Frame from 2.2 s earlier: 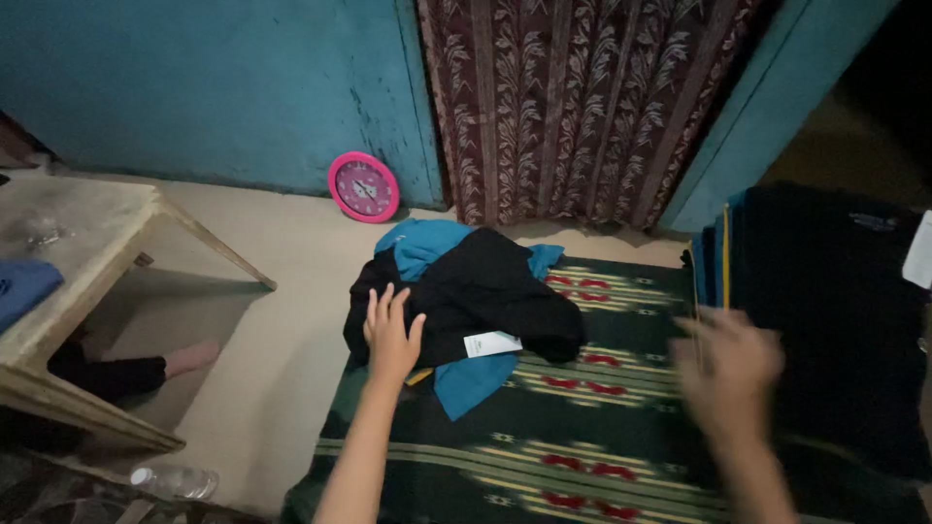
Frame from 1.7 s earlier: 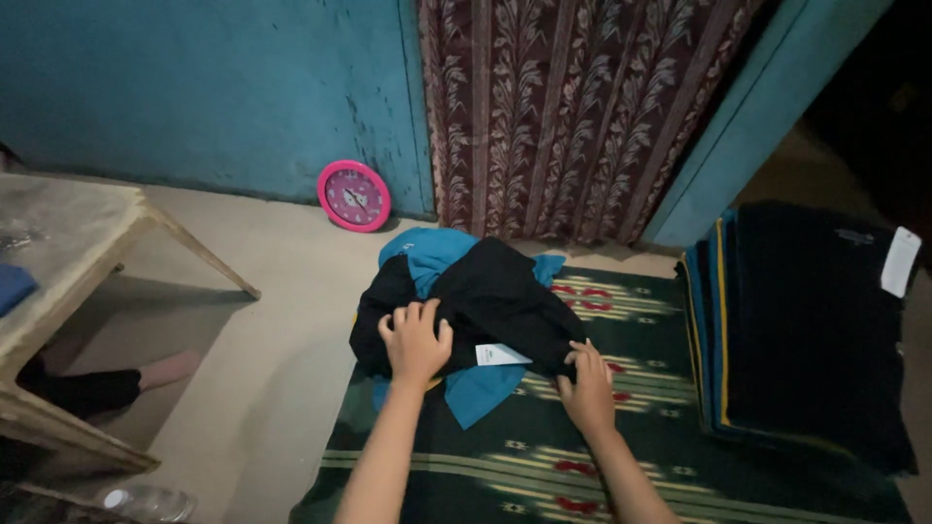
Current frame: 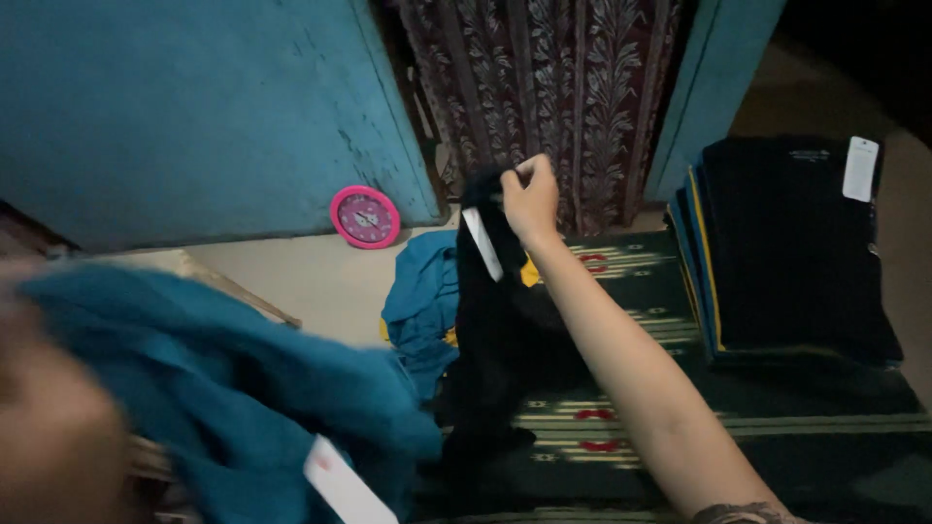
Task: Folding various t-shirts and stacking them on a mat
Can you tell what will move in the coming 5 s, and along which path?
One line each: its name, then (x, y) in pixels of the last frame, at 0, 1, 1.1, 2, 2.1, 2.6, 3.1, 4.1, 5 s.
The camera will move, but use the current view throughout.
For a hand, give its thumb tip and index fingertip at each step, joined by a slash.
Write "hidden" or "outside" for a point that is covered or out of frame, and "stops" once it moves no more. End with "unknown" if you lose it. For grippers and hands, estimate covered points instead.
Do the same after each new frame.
teal t-shirt: hidden (575, 443) (669, 436) (763, 442) (757, 435) (757, 435) (757, 435) (771, 448) (648, 457)
black t-shirt: (498, 327) (472, 337) (472, 337) (496, 315) (493, 309) (442, 287) stops
right hand: (507, 179)/(514, 178) (701, 394)/(698, 374) (847, 387)/(849, 381) (700, 471)/(680, 438) (699, 470)/(678, 438) (698, 470)/(678, 438) (696, 465)/(678, 432) (675, 469)/(663, 458) (788, 479)/(808, 454)

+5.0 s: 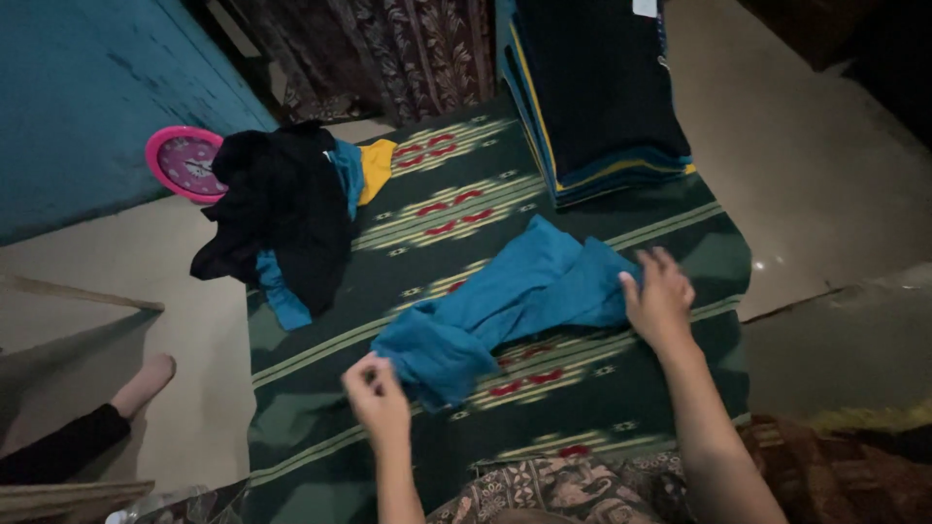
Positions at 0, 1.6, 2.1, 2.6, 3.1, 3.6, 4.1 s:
teal t-shirt: (513, 303) (464, 303) (347, 108) (475, 322) (475, 318) (495, 343) (472, 364)
left hand: (389, 365)/(378, 359) (107, 385)/(9, 362) outside outside/(291, 508) (346, 477)/(315, 481) (207, 500)/(210, 510) outside
right hand: (622, 281)/(636, 257) (792, 100)/(777, 101) outside (700, 324)/(686, 321) (658, 327)/(650, 315) (827, 227)/(826, 214) (926, 64)/(873, 65)

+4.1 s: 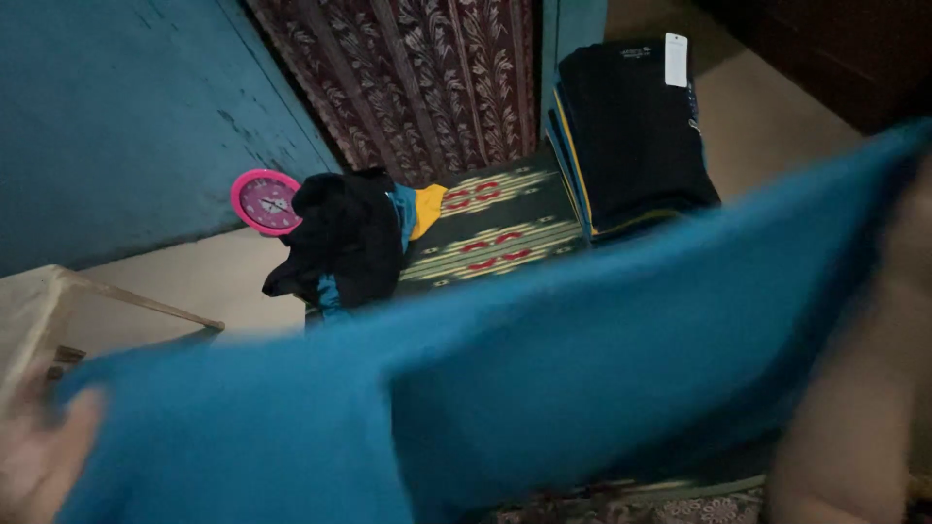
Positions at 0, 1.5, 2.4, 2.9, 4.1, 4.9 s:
teal t-shirt: (502, 386) (552, 415) (544, 399) (543, 377) (566, 389) (576, 391)
left hand: (85, 413)/(50, 367) outside (389, 320)/(358, 322) (372, 279)/(366, 284) (389, 420)/(364, 430) (371, 448)/(354, 435)
right hand: (930, 146)/(885, 144) (813, 410)/(839, 418) (658, 268)/(675, 275) (690, 247)/(695, 249) (753, 359)/(780, 384) (785, 348)/(816, 356)

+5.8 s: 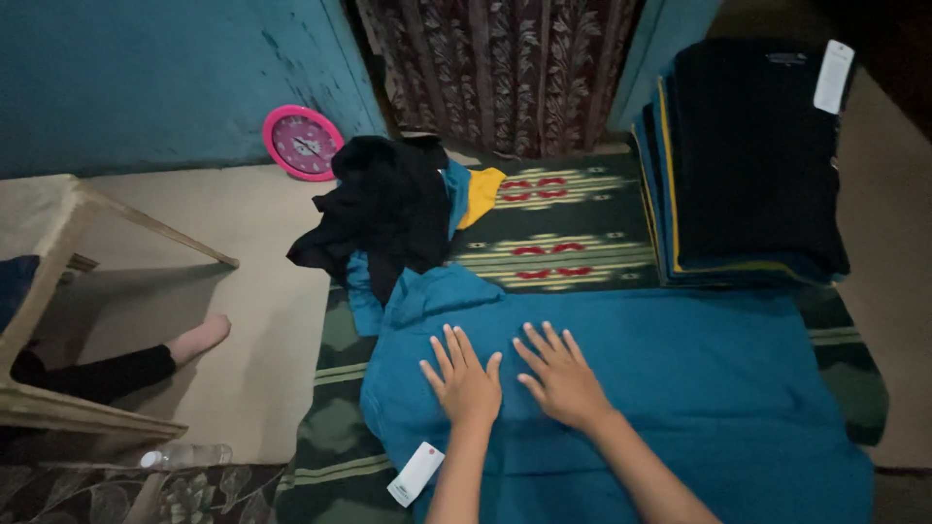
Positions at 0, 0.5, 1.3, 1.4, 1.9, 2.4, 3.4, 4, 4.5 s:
teal t-shirt: (612, 405) (612, 405) (612, 405) (612, 405) (612, 405) (612, 405) (623, 430) (605, 460) (587, 449)
left hand: (498, 356)/(455, 330) (462, 347)/(418, 327) (461, 345)/(416, 333) (459, 343)/(416, 330) (445, 336)/(402, 332) (440, 326)/(394, 310) (376, 398)/(369, 393) (365, 464)/(362, 461) (360, 413)/(340, 405)
right hand: (522, 378)/(518, 340) (555, 343)/(558, 308) (735, 330)/(754, 302) (734, 325)/(756, 300) (749, 313)/(783, 296) (766, 309)/(805, 302) (829, 372)/(881, 350) (862, 430)/(858, 403) (844, 416)/(837, 408)

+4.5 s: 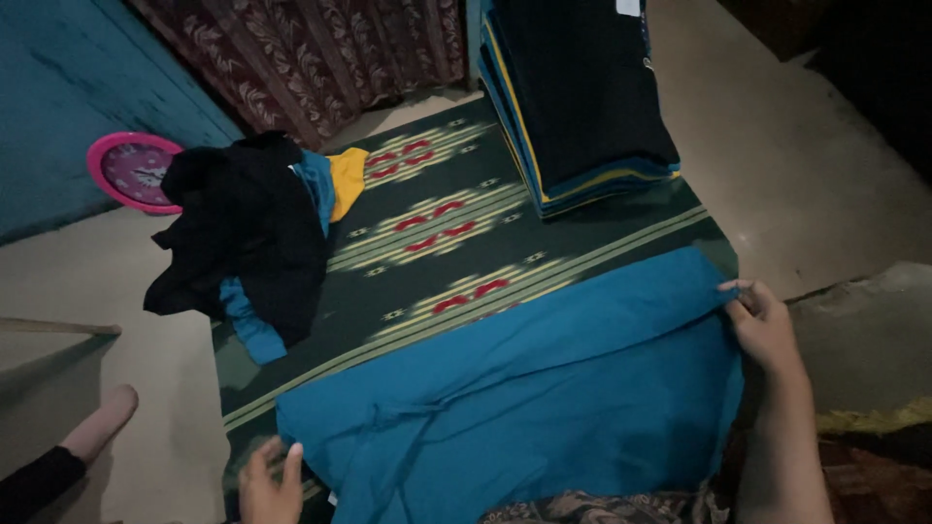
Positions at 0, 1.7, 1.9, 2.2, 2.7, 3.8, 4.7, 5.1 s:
teal t-shirt: (532, 400) (544, 420) (544, 420) (544, 421) (543, 421) (510, 357) (518, 356) (518, 356)
right hand: (728, 295)/(722, 289) (850, 255)/(846, 260) unknown

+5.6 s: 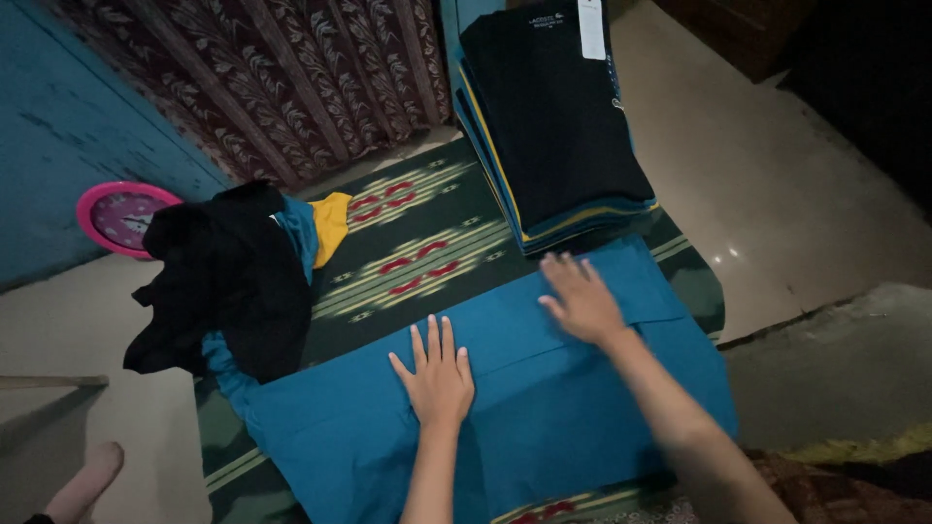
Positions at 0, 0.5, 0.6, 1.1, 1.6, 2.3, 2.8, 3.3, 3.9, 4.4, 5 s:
teal t-shirt: (495, 400) (495, 400) (495, 400) (495, 400) (495, 400) (495, 400) (495, 400) (495, 400) (514, 396) (517, 385) (518, 378)
left hand: (461, 348)/(445, 320) (460, 347)/(441, 317) (462, 346)/(443, 317) (444, 351)/(425, 324) (320, 401)/(289, 379) (315, 404)/(292, 380) (313, 405)/(303, 390) (415, 500)/(360, 446) (344, 498)/(340, 475) (306, 398)/(290, 406) (338, 388)/(316, 366)
right hand: (542, 300)/(542, 263) (603, 265)/(613, 236) (604, 262)/(612, 235) (608, 258)/(618, 225) (614, 258)/(623, 226) (367, 458)/(339, 417) (438, 453)/(377, 457) (432, 450)/(391, 452) (423, 416)/(400, 410) (396, 367)/(409, 364) (356, 396)/(337, 361)

